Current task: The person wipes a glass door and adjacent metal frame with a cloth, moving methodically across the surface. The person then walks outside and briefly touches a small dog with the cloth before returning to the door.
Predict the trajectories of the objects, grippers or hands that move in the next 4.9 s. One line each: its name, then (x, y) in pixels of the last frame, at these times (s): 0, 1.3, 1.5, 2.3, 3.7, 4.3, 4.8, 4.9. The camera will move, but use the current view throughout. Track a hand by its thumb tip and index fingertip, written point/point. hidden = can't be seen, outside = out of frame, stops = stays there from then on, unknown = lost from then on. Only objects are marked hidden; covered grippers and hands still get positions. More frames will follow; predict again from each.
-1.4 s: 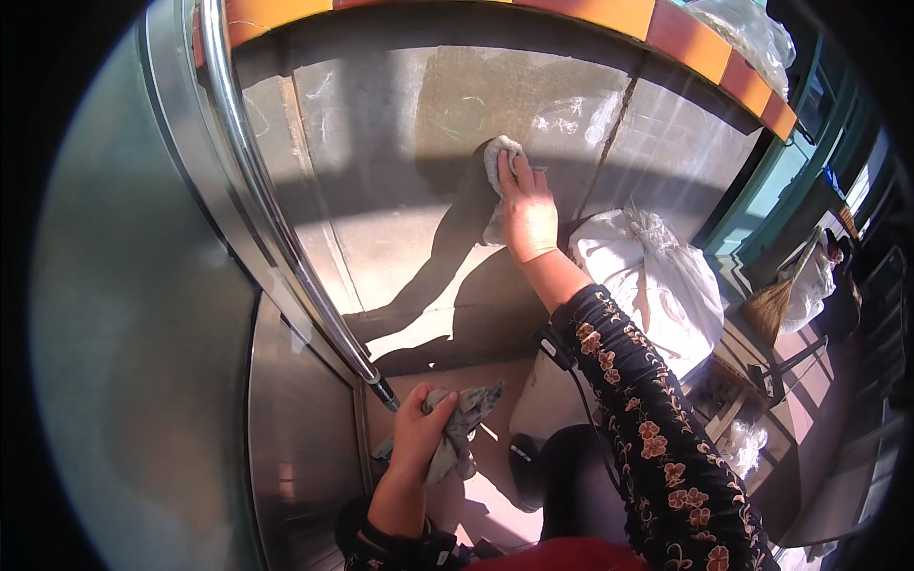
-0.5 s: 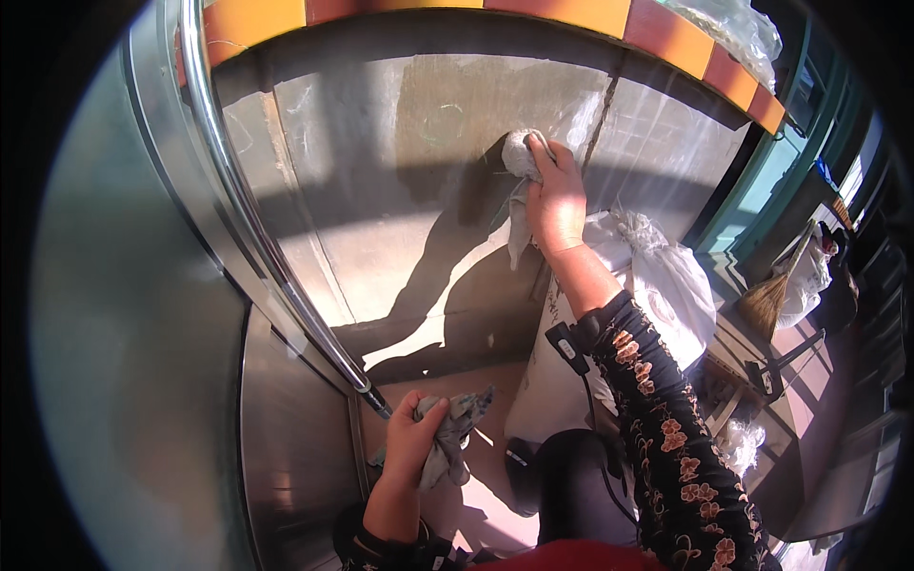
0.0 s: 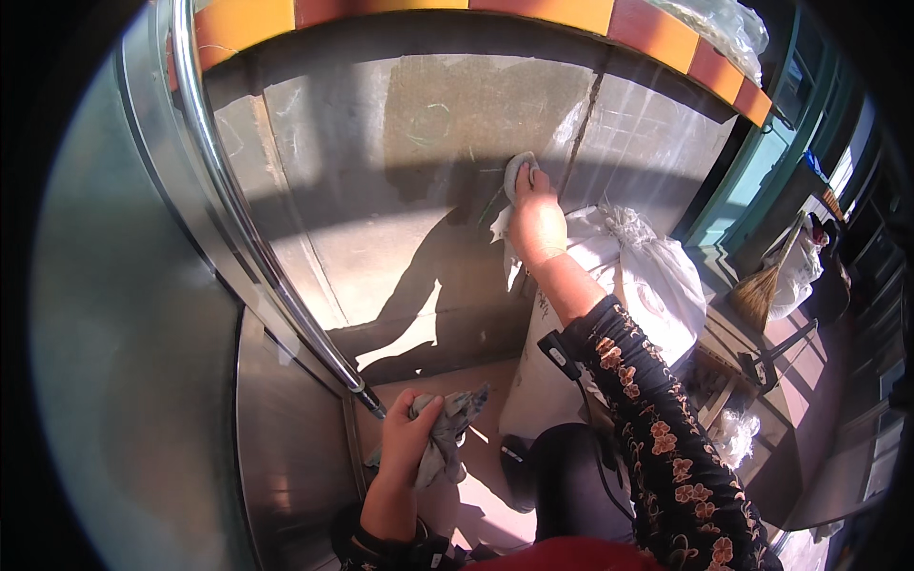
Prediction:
plain light grey cloth: (514, 183) (539, 187) (493, 202) (490, 237) (439, 375) (431, 384) (459, 365) (459, 359)
grey-green patterned rag: (446, 430) (435, 436) (440, 432) (430, 440) (417, 441) (418, 442) (425, 419) (425, 418)
left hand: (439, 400)/(434, 406) (432, 405)/(428, 410) (431, 402)/(427, 407) (421, 406)/(419, 410) (395, 381)/(401, 381) (406, 388)/(408, 378) stops
right hand: (526, 203)/(529, 160) (559, 179)/(587, 145) (496, 207)/(527, 170) (495, 264)/(498, 226) (440, 354)/(428, 347) (413, 384)/(417, 359) (457, 345)/(452, 337) (457, 338)/(453, 330)

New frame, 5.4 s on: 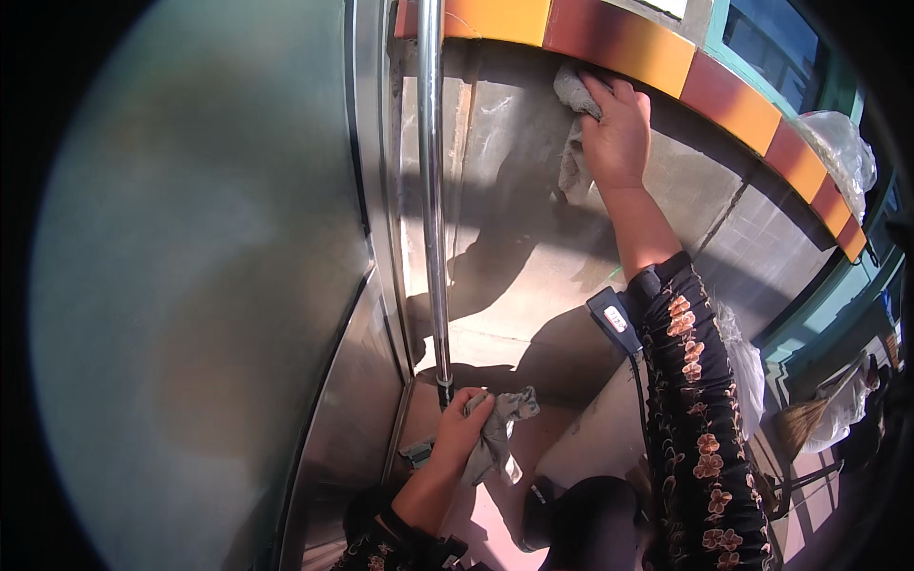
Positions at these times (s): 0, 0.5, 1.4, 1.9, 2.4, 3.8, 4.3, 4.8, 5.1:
plain light grey cloth: (574, 111) (508, 176) (514, 118) (487, 218) (520, 208) (477, 435) (503, 457) (512, 422) (500, 427)
grey-green patterned rag: (497, 428) (499, 433) (494, 431) (492, 432) (496, 437) (488, 494) (443, 465) (344, 564) outside
left hand: (493, 398)/(491, 397) (490, 403)/(491, 401) (489, 400)/(487, 398) (486, 399)/(485, 399) (489, 403)/(487, 403) (452, 385)/(455, 379) (427, 406)/(435, 397) outside/(304, 542) outside
right hand: (594, 115)/(583, 72) (535, 189)/(506, 148) (543, 122)/(520, 80) (511, 231)/(487, 197) (538, 227)/(520, 194) (487, 448)/(468, 407) (518, 426)/(487, 402) (535, 388)/(514, 384) (520, 390)/(500, 389)

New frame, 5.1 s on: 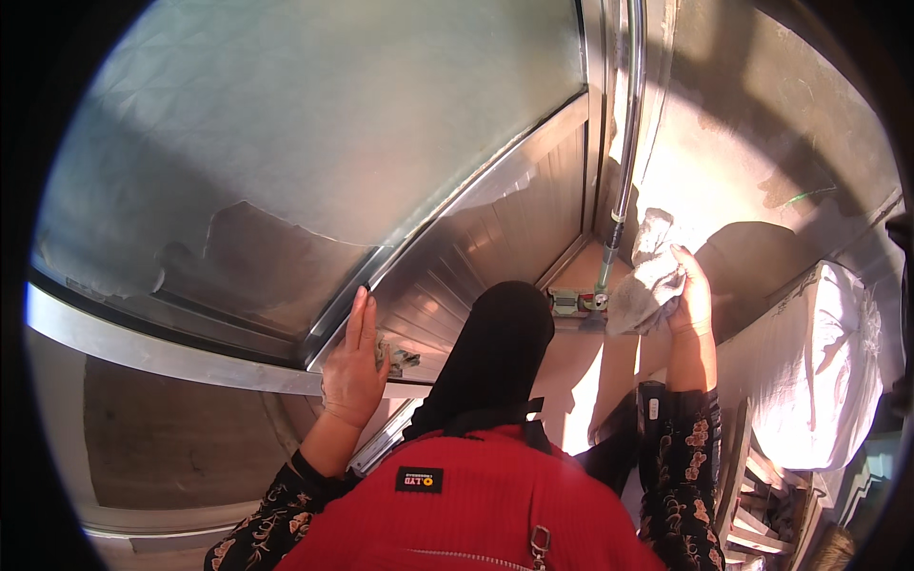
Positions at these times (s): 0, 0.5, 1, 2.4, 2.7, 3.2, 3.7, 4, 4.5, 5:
plain light grey cloth: (646, 274) (633, 267) (483, 235) (509, 198) (548, 172) (583, 142) (589, 125) (588, 135) stops
grey-green patterned rag: (396, 357) (399, 355) (406, 355) (401, 364) (397, 365) (397, 371) (397, 380) stops
frosted glass sliding door: (307, 143) (307, 143) (307, 143) (307, 143) (307, 143) (307, 143) (307, 143) (307, 143) (307, 143) (360, 97)
left hand: (383, 354)/(369, 298) (386, 346)/(379, 302) (393, 349)/(390, 324) (390, 364)/(383, 349) (388, 363)/(379, 353) (389, 373)/(380, 365) stops
right hand: (677, 247)/(661, 239) (665, 248)/(649, 237) (507, 203)/(511, 189) (522, 191)/(534, 182) (564, 154)/(582, 140) (599, 129)/(606, 124) (598, 121)/(603, 118) (606, 124)/(610, 119) (606, 111)/(600, 103) (611, 112)/(611, 110)

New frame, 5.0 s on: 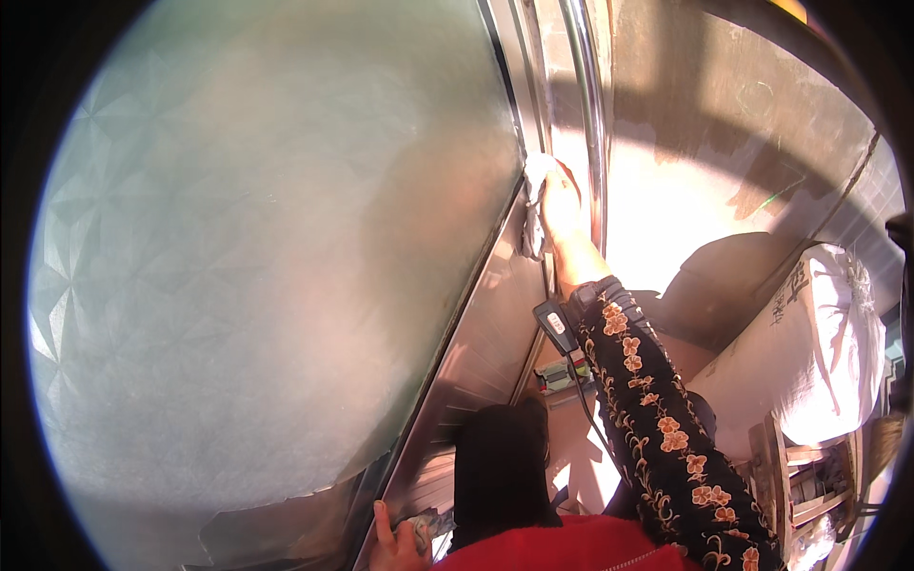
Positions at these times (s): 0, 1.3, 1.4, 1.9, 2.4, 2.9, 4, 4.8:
plain light grey cloth: (534, 197) (530, 353) (522, 358) (491, 428) (563, 330) (590, 327) (466, 343) (487, 273)
grey-green patterned rag: (426, 530) (458, 485) (467, 478) (472, 472) (473, 443) (526, 430) (464, 437) (477, 439)
frosted glass sliding door: (271, 271) (264, 301) (249, 296) (191, 387) (208, 450) stops
left hand: (420, 530)/(408, 528) (443, 482)/(438, 468) (453, 474)/(449, 459) (458, 469)/(453, 452) (463, 440)/(455, 421) (546, 414)/(550, 388) (464, 417)/(450, 367) (476, 432)/(474, 392)
right hand: (549, 168)/(545, 163) (525, 325)/(511, 299) (515, 333)/(499, 307) (478, 408)/(448, 384) (575, 286)/(556, 286) (620, 297)/(599, 287) (456, 352)/(452, 321) (498, 270)/(479, 259)

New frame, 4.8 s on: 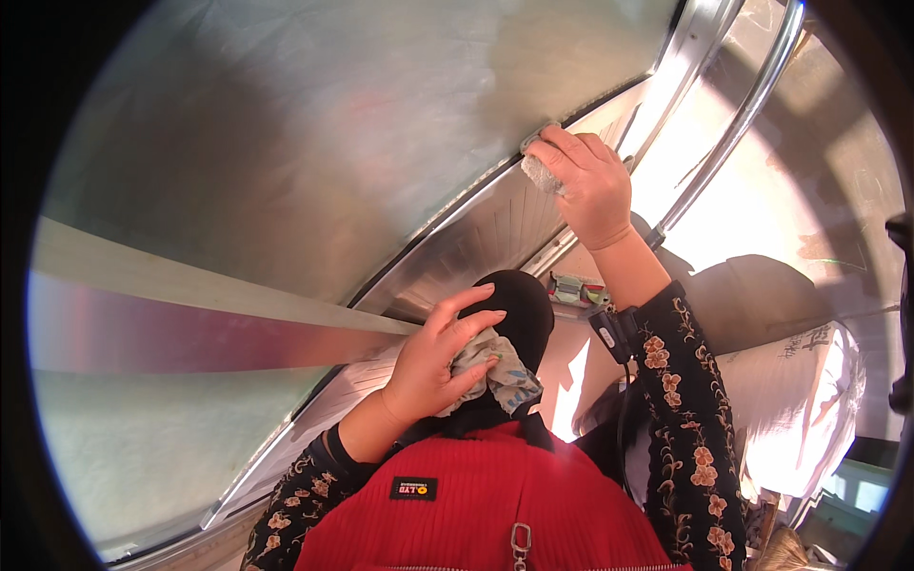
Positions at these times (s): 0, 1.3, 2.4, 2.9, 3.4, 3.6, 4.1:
plain light grey cloth: (541, 167) (641, 89) (675, 31) (640, 53) (585, 106) (613, 159) (606, 106)
grey-green patterned rag: (494, 371) (522, 338) (520, 337) (527, 335) stops
left hand: (490, 359)/(500, 315) (504, 305)/(512, 287) (503, 308)/(513, 291) (507, 307)/(518, 292) (525, 302)/(534, 289) (521, 303)/(531, 289) (517, 303)/(527, 290)
right hand: (554, 166)/(538, 148) (635, 85)/(635, 67) (679, 30)/(686, 13) (645, 61)/(654, 37) (597, 124)/(598, 107) (627, 134)/(627, 108) (614, 98)/(620, 78)

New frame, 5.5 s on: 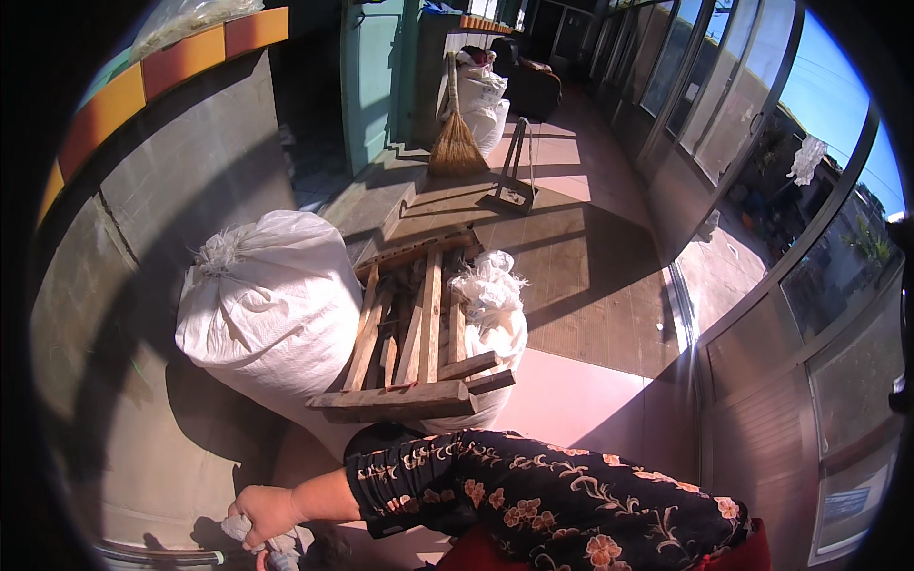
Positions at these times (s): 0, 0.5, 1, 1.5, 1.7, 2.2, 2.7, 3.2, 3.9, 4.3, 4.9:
plain light grey cloth: (246, 531) (247, 485) (289, 464) (299, 471) (304, 475) (301, 517) (297, 522) (269, 540) hidden hidden hidden
grey-green patterned rag: (284, 555) (283, 534) (290, 530) (290, 549) (315, 564) outside outside outside outside outside outside
left hand: (273, 565)/(265, 548) (270, 527)/(266, 513) (267, 514)/(266, 503) (273, 539)/(273, 531) outside/(289, 561) (312, 570)/(302, 559) (346, 562)/(330, 545) (323, 570)/(294, 551) outside outside outside
right hand: (252, 548)/(241, 530) (244, 498)/(243, 482) (263, 459)/(263, 450) (270, 459)/(271, 458) (279, 461)/(278, 460) (274, 506)/(274, 508) (264, 511)/(268, 515) (279, 551)/(261, 535) unknown

